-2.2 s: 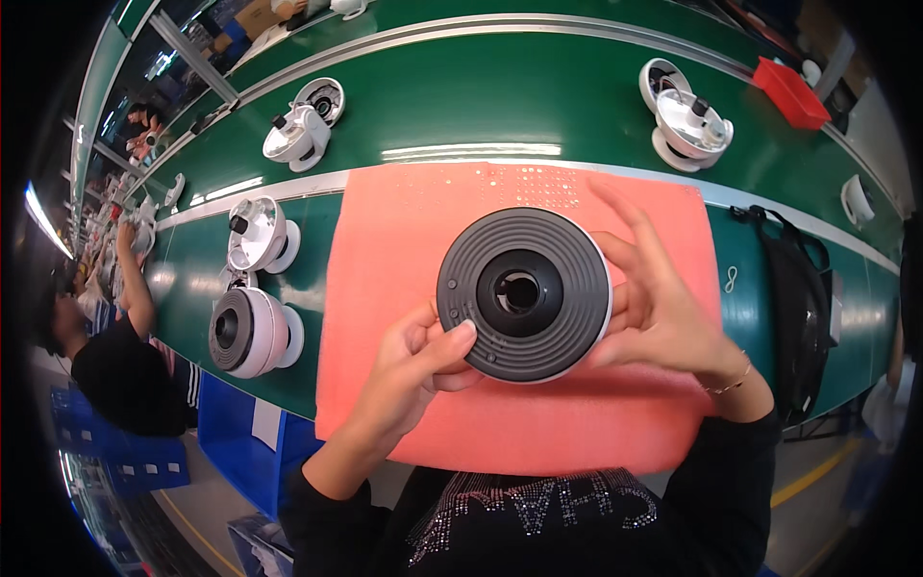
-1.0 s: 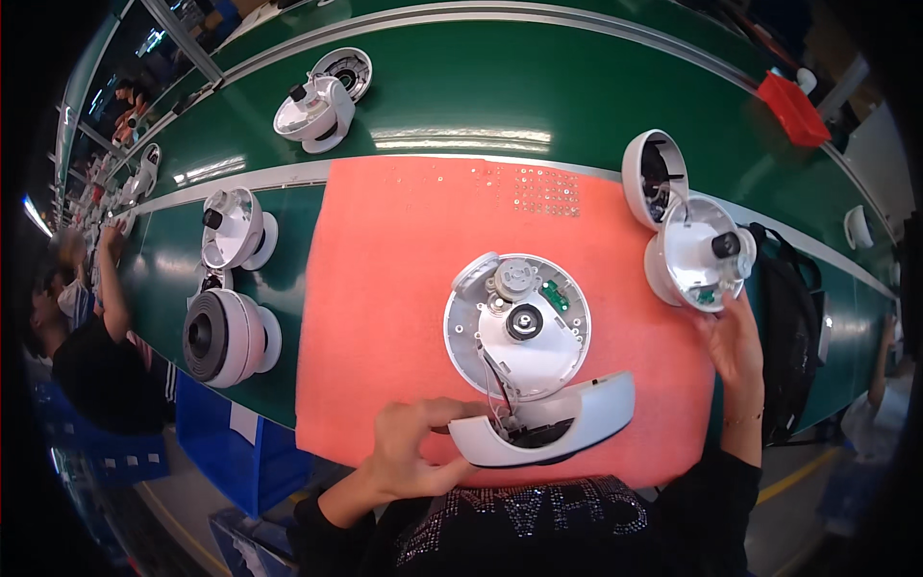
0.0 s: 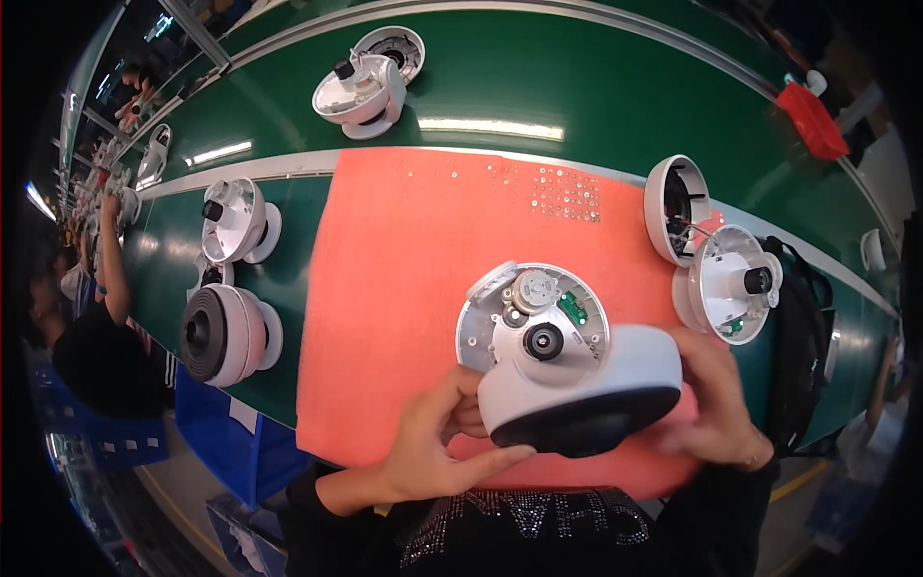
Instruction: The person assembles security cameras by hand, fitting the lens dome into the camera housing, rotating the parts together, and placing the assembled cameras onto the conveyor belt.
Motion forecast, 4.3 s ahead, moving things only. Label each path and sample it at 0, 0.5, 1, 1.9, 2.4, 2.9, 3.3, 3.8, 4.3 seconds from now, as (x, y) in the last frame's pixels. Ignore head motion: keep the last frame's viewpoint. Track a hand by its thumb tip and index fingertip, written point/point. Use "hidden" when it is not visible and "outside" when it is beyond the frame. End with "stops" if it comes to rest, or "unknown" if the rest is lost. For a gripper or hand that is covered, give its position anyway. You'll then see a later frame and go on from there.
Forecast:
white dome security camera: (555, 361) (549, 349) (539, 340) (538, 338) (516, 327) (46, 351) (323, 74) (368, 67) (409, 75)
white dome security camera: (366, 87) (366, 87) (366, 87) (366, 87) (366, 87) (366, 87) (366, 87) (555, 79) (557, 32)
left hand: (523, 454)/(503, 388) (502, 409)/(471, 373) (495, 370)/(444, 380) (475, 363)/(436, 352) (502, 406)/(464, 253) (265, 310)/(298, 140) (335, 123)/(369, 113) (372, 69)/(375, 77) (363, 81)/(381, 100)
right hand: (642, 449)/(650, 324) (596, 369)/(589, 314) (574, 269)/(613, 303) (565, 301)/(570, 239) (511, 376)/(548, 252) (399, 354)/(415, 87) (408, 88)/(422, 83) (552, 103)/(553, 106) (571, 76)/(576, 70)

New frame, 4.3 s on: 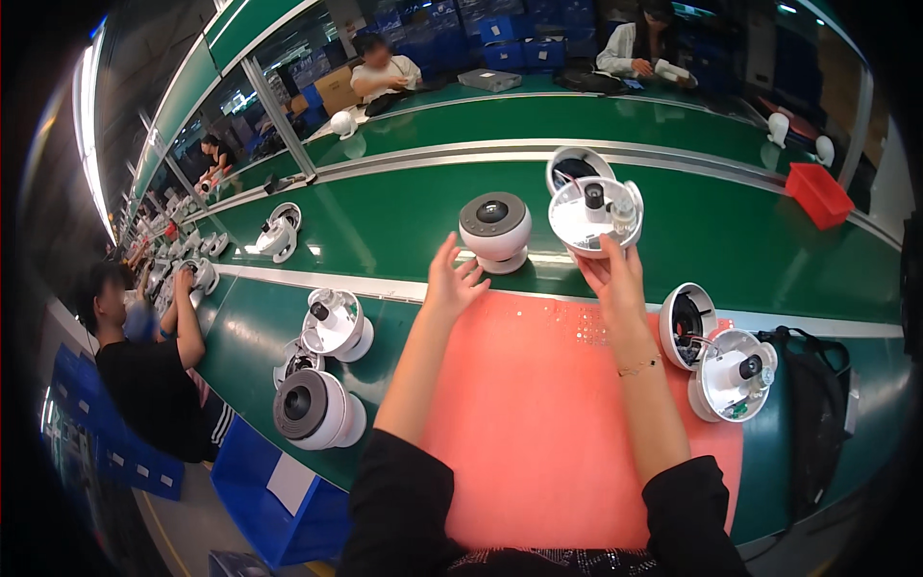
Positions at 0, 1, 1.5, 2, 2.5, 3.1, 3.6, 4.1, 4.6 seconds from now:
white dome security camera: (594, 208) (528, 475) (559, 458) (567, 450) (569, 445) (567, 453) (568, 450) (564, 446) (573, 423)
left hand: (453, 235)/(460, 249) (415, 488)/(476, 473) (531, 525)/(524, 470) (525, 463)/(496, 451) (519, 462)/(488, 446) (519, 454)/(485, 437) (523, 451)/(480, 436) (521, 449)/(479, 435) (545, 465)/(533, 375)
right hand: (604, 237)/(608, 228) (561, 479)/(568, 434) (591, 520)/(597, 444) (592, 441)/(613, 430) (596, 415)/(623, 424) (597, 417)/(625, 440) (597, 416)/(626, 428) (578, 490)/(556, 441) (564, 445)/(589, 378)

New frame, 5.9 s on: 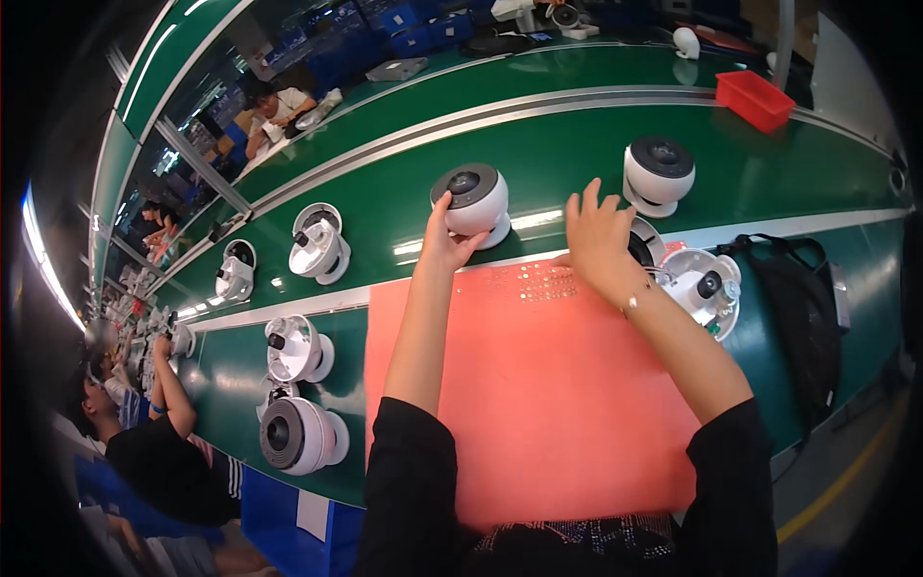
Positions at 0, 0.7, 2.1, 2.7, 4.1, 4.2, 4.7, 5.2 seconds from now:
white dome security camera: (692, 286) (676, 346) (691, 343) (701, 347) (688, 335) (685, 339) (681, 339) (552, 222)
white dome security camera: (472, 203) (702, 175) stops
left hand: (447, 191)/(457, 203) (572, 396)/(575, 330) (675, 341)/(630, 354) (685, 385)/(648, 355) (671, 345)/(618, 344) (670, 346)/(615, 343) (672, 370)/(656, 303) (496, 279)/(509, 206)
right hand: (570, 245)/(583, 197) (659, 435)/(636, 397) (720, 293)/(729, 322) (741, 347)/(751, 325) (697, 361)/(700, 306) (698, 377)/(695, 327) (701, 342)/(704, 300) (585, 318)/(609, 180)

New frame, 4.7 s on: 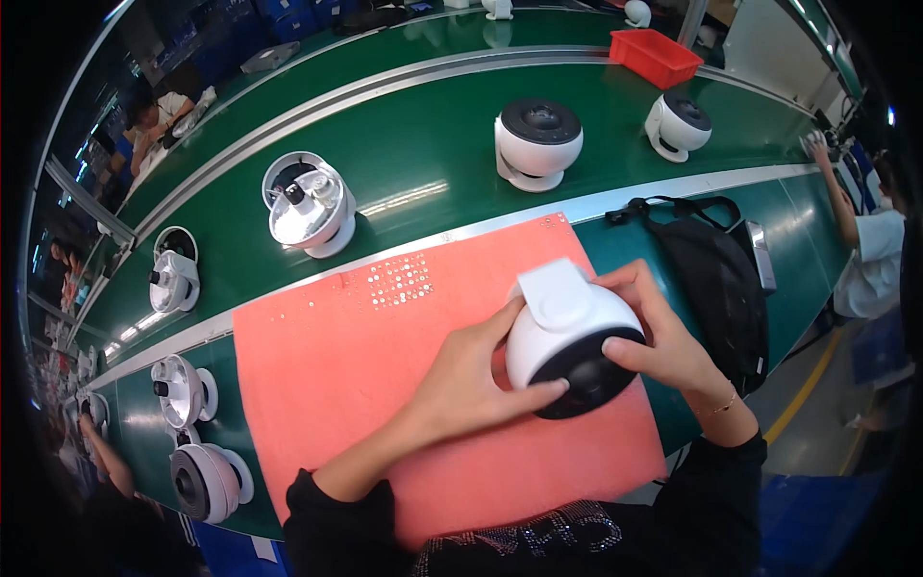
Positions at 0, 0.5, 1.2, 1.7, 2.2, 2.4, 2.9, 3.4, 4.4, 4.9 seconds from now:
white dome security camera: (573, 343) (342, 239) (467, 111) (467, 155) stops
white dome security camera: (309, 205) (309, 205) (309, 205) (360, 187) (345, 280) (324, 297) (368, 428) (344, 454) (317, 454) (292, 451)
left hand: (563, 386)/(537, 299) (308, 315)/(332, 208) (376, 202)/(371, 200) (319, 204)/(322, 200) (275, 220)/(292, 237) (272, 221)/(297, 232) (412, 373)/(415, 379) (303, 440)/(308, 430) (356, 493)/(324, 493) (333, 483)/(313, 484)
right hand: (598, 349)/(600, 290) (418, 357)/(435, 158) (489, 122)/(477, 131) (450, 177)/(446, 182) (477, 384)/(466, 359) (503, 358)/(485, 345) (496, 459)/(510, 405) (429, 461)/(420, 410) (352, 400)/(402, 395) (334, 467)/(311, 429)

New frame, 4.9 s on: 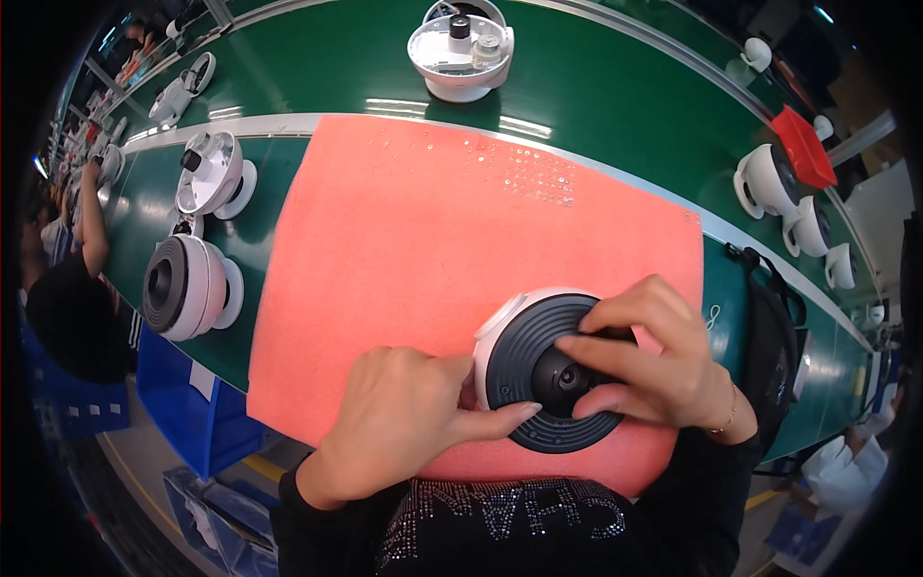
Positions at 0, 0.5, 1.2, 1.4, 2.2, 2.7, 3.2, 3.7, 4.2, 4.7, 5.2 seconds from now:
white dome security camera: (554, 369) (534, 363) (392, 229) (229, 88) (356, 60) (371, 67) (384, 64) stops
white dome security camera: (461, 50) (461, 50) (461, 50) (461, 50) (461, 50) (461, 50) outside (303, 247) (331, 310) (297, 285) (374, 293)
left hand: (521, 413)/(457, 400) (468, 403)/(424, 386) (409, 322)/(385, 204) (263, 195)/(308, 135) (345, 78)/(369, 84) (363, 67)/(367, 80) (342, 74)/(355, 86) (245, 268)/(320, 257) (228, 349)/(252, 275) (231, 368)/(235, 279) (346, 379)/(328, 313)
right hand: (580, 401)/(581, 343) (570, 385)/(554, 296) (432, 261)/(447, 160) (341, 212)/(395, 50) (393, 82)/(392, 90) (494, 90)/(491, 104) (543, 60)/(557, 51) (372, 168)/(361, 175) (392, 250)/(397, 172) (323, 377)/(292, 263) (438, 380)/(443, 308)

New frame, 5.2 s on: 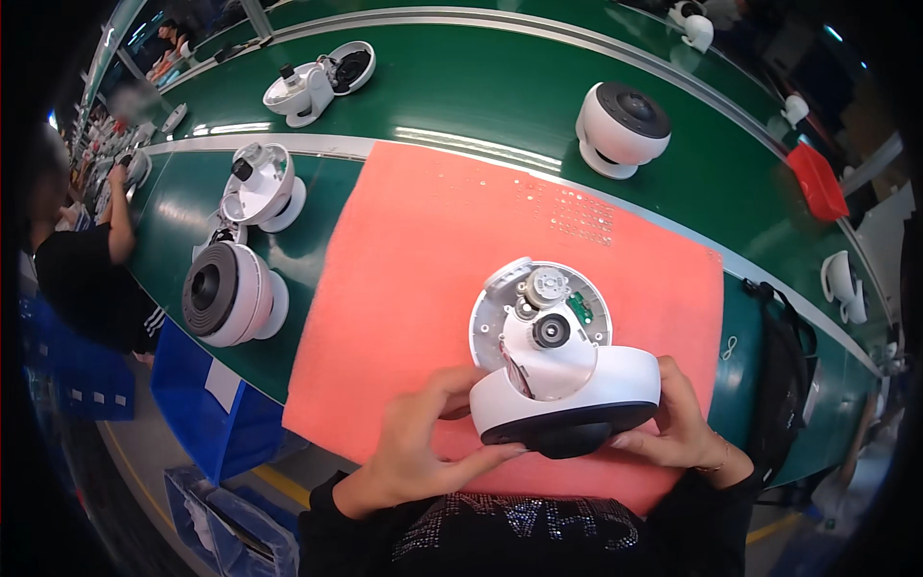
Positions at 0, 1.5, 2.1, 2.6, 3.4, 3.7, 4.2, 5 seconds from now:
white dome security camera: (555, 361) (562, 326) (562, 333) (559, 350) (509, 321) (512, 323) (507, 326) (496, 324)
left hand: (518, 450)/(500, 382) (533, 377)/(502, 312) (541, 353)/(519, 307) (507, 427)/(516, 371) (470, 342)/(414, 331) (481, 350)/(421, 343) (477, 352)/(420, 337) (483, 343)/(489, 286)
right hand: (608, 442)/(622, 376) (611, 357)/(622, 251) (594, 380)/(603, 256) (617, 417)/(621, 308) (561, 260)/(587, 297) (564, 272)/(593, 296) (544, 363)/(515, 319) (537, 300)/(533, 260)

